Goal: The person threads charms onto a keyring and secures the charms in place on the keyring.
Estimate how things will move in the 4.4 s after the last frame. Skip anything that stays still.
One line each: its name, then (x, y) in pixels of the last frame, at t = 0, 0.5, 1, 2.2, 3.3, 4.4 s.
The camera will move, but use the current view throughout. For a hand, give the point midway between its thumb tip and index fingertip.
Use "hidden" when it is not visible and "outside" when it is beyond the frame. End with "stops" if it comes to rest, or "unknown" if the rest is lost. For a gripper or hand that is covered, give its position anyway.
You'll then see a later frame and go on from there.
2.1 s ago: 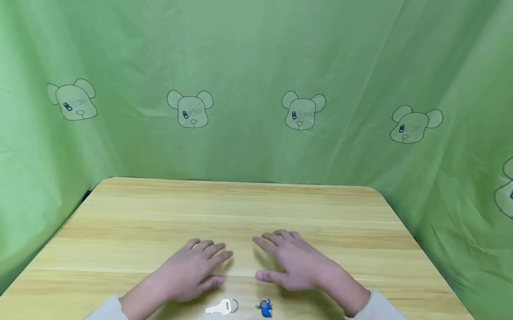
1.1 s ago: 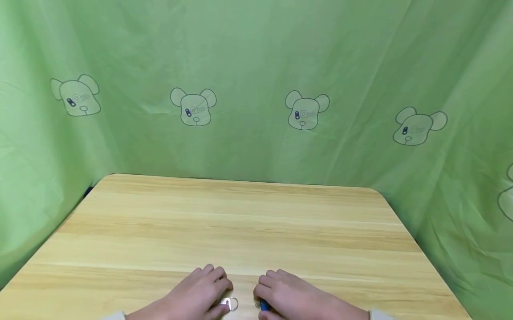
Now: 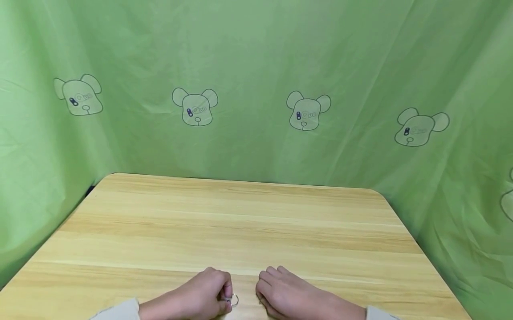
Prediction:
silver key on keyring: (230, 300) (239, 302) (233, 298) (239, 253) (249, 216) (251, 219)
left hand: (243, 303) (246, 299) (245, 290) (257, 246) (266, 206) (268, 207)
right hand: (275, 295) (272, 292) (272, 285) (271, 244) (273, 208) (275, 208)

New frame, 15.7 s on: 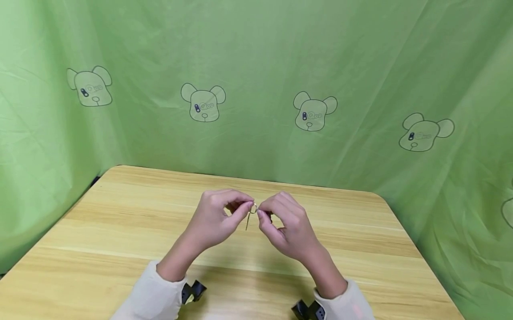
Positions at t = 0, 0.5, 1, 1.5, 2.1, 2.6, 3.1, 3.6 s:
silver key on keyring: (249, 216) (249, 214) (248, 213) (247, 210) (242, 232) (243, 250) (244, 254) (243, 256)
small blue charm: hidden hidden hidden hidden (260, 232) (259, 247) (260, 252) (262, 252)
left hand: (265, 204) (265, 202) (264, 201) (261, 199) (250, 228) (252, 242) (253, 244) (252, 246)
right hand: (274, 212) (273, 212) (271, 214) (269, 212) (264, 236) (269, 249) stops

